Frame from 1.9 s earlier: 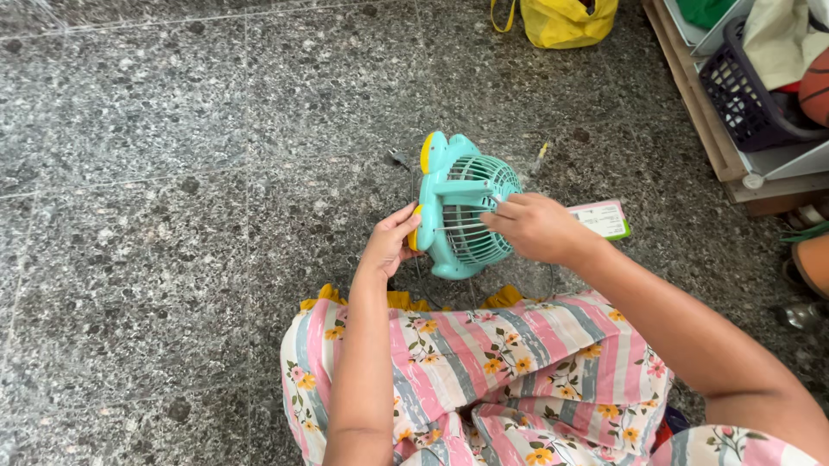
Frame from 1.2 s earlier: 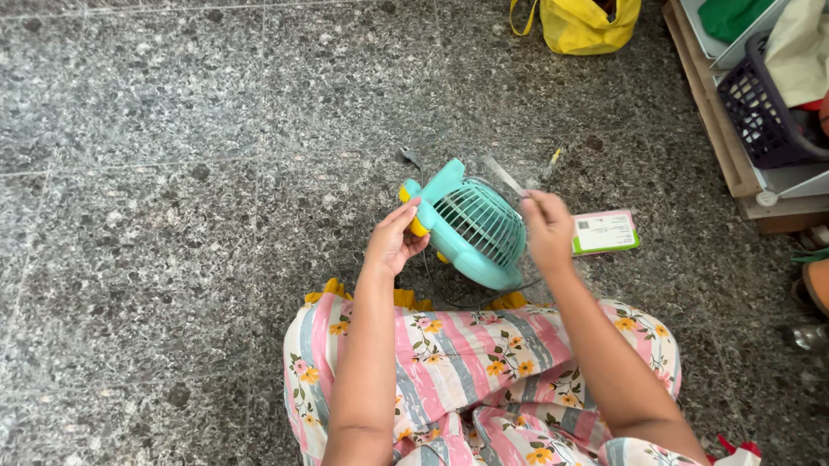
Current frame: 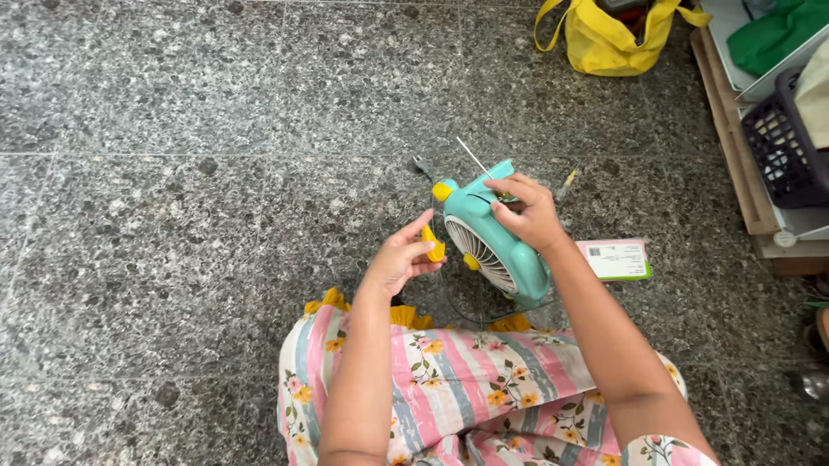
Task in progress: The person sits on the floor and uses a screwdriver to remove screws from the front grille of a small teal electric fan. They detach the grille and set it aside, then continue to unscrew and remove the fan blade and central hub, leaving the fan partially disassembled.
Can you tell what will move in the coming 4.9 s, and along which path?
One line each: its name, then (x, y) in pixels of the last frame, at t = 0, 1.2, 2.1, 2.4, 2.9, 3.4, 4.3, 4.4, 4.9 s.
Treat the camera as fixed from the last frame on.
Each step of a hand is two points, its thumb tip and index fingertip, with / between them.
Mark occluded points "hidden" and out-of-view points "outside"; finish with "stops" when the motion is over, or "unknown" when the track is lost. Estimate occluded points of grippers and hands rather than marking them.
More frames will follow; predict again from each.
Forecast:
small teal electric fan: (495, 238) (494, 240) (497, 245) (494, 263) (500, 292) (508, 312) (491, 301) (493, 302) (507, 311)
long screwdriver with yellowish handle: (484, 170) (487, 171) (493, 168) (490, 217) (532, 195) (496, 227) (510, 290) (510, 292) (499, 278)
yellow oval plastic fan foot: (433, 245) (427, 230) (412, 258) (408, 267) stops
left hand: (431, 245)/(430, 212) (427, 236)/(432, 219) (423, 212)/(411, 209) (436, 210)/(447, 217) (488, 239)/(498, 215) (521, 292)/(496, 271) (507, 317)/(487, 300) (507, 322)/(489, 305) (501, 324)/(489, 299)
right hand: (495, 205)/(487, 184) (492, 209)/(487, 186) (505, 213)/(501, 193) (501, 258)/(496, 233) (517, 244)/(525, 203) (513, 268)/(507, 242) (508, 305)/(503, 280) (505, 310)/(502, 285) (504, 312)/(502, 289)

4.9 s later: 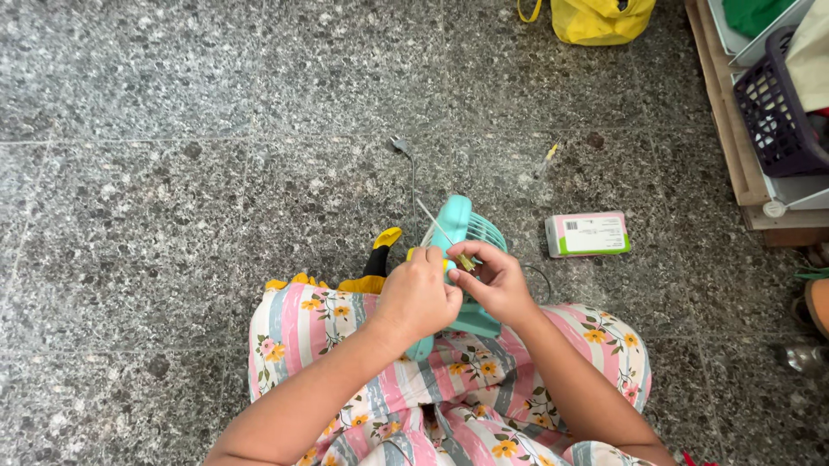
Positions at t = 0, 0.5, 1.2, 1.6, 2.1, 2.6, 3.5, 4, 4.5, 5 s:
small teal electric fan: (456, 272) (442, 262) (447, 262) (447, 261) (452, 262) (439, 254) (448, 203) (465, 214) (431, 242) (428, 253)
long screwdriver with yellowish handle: (449, 241) (471, 252) (519, 238) (540, 232) hidden hidden hidden hidden hidden hidden
left hand: (448, 284)/(437, 260) (462, 281)/(445, 253) (451, 301)/(443, 277) (447, 286)/(436, 261) (448, 282)/(439, 259) (441, 253)/(423, 221) (461, 245)/(437, 226) (465, 262)/(445, 242) (421, 241)/(400, 206) (437, 240)/(437, 196)
right hand: (454, 274)/(453, 252) (457, 267)/(457, 248) (452, 288)/(468, 282) (528, 227)/(530, 224) (495, 216)/(491, 217) (473, 239)/(474, 208) (467, 258)/(472, 251) (505, 198)/(523, 168) (426, 268)/(441, 212) (438, 266)/(433, 223)

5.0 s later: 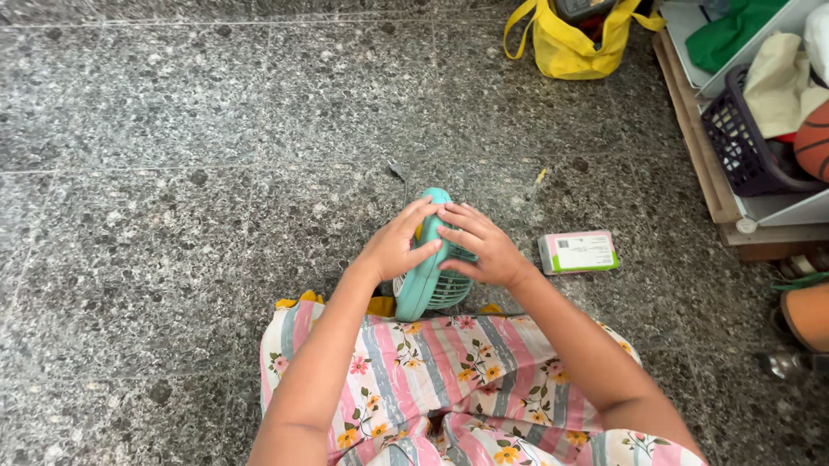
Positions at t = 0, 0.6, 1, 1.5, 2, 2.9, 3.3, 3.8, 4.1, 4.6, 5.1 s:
small teal electric fan: (431, 256) (433, 257) (435, 259) (433, 259) (434, 251) (446, 220) (442, 221) (451, 244) (457, 246) (441, 255) (440, 271)
left hand: (439, 244)/(438, 204) (433, 246)/(443, 211) (430, 247)/(446, 214) (430, 245)/(439, 210) (418, 264)/(406, 232) (440, 237)/(424, 214) (443, 245)/(427, 219) (446, 267)/(424, 248) (439, 266)/(426, 242) (439, 258)/(449, 235) (421, 283)/(425, 244)
right hand: (441, 268)/(436, 227) (443, 268)/(444, 234) (442, 265)/(446, 237) (444, 262)/(439, 240) (437, 268)/(427, 257) (459, 233)/(474, 211) (459, 240)/(471, 206) (471, 261)/(472, 217) (465, 272)/(484, 243) (450, 323)/(451, 300) (432, 297)/(434, 269)

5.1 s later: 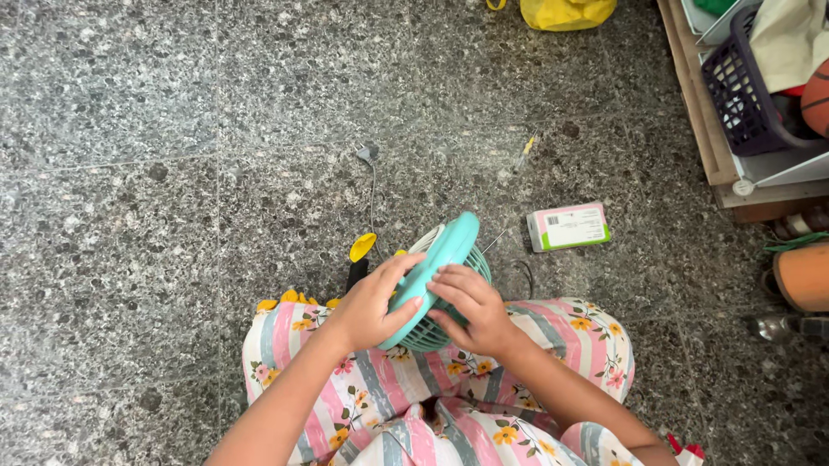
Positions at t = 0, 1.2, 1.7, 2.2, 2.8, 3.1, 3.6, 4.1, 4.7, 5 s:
small teal electric fan: (437, 285) (450, 317) (450, 315) (430, 284) (405, 256) (410, 256) (420, 274) (445, 282) (439, 283) (434, 280)
long screwdriver with yellowish handle: (491, 245) (491, 245) (491, 245) (491, 245) (499, 251) (485, 268) (519, 245) (563, 217) (513, 273) (494, 278)
left hand: (418, 302)/(419, 256) (409, 323)/(430, 298) (409, 322)/(425, 299) (377, 288)/(386, 259) (341, 242)/(348, 225) (351, 233)/(364, 217) (375, 265)/(392, 246) (412, 297)/(425, 276) (408, 280)/(421, 262) (405, 272)/(418, 254)
right hand: (430, 312)/(431, 284) (423, 344)/(436, 325) (425, 344)/(435, 326) (403, 315)/(405, 283) (517, 226)/(519, 225) (487, 259)/(492, 268) (495, 247)/(504, 252) (559, 227)/(563, 228) (530, 270)/(523, 265) (507, 290)/(505, 280)

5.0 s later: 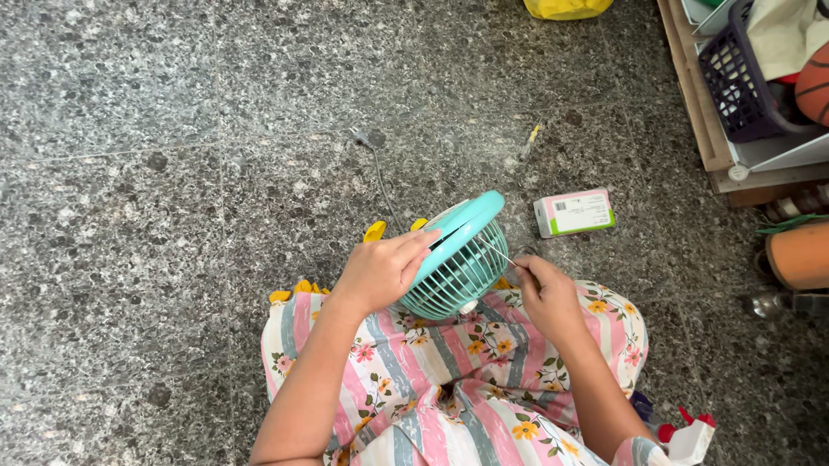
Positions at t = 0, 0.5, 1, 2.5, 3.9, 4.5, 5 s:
long screwdriver with yellowish handle: (506, 259) (503, 261) (502, 252) (497, 245) (505, 262) (501, 254) (503, 249)
right hand: (520, 270)/(518, 261) (511, 272)/(507, 267) (512, 267)/(510, 258) (509, 249)/(494, 244) (526, 265)/(508, 267) (512, 267)/(510, 258) (512, 264)/(508, 247)

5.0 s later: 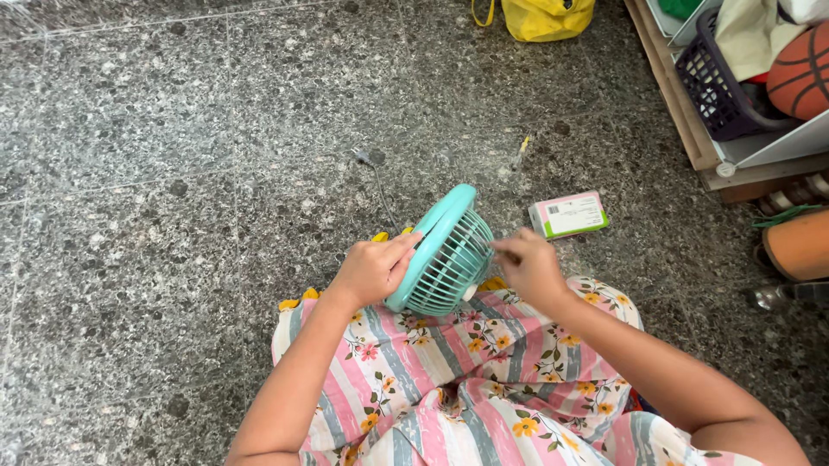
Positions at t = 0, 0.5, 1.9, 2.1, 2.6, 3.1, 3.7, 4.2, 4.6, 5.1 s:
small teal electric fan: (439, 254) (437, 263) (441, 289) (444, 286) (435, 269) (434, 261) (431, 256) (431, 258) (429, 269) (445, 257)
long screwdriver with yellowish handle: (488, 246) (516, 248) hidden hidden hidden hidden hidden (499, 200) (509, 205) hidden
left hand: (409, 253)/(419, 235) (404, 269)/(414, 249) (396, 308)/(421, 290) (405, 298)/(414, 279) (460, 254)/(442, 243) (458, 236)/(436, 225) (450, 224)/(428, 213) (445, 233)/(434, 230) (445, 239)/(429, 235) (446, 240)/(438, 232)
right hand: (500, 261)/(495, 245) (537, 254)/(526, 242) (500, 282)/(469, 255) (491, 271)/(459, 247) (468, 242)/(456, 226) (461, 224)/(451, 213) (462, 205)/(458, 204) (493, 207)/(494, 209) (494, 212)/(491, 220) (489, 230)/(485, 236)

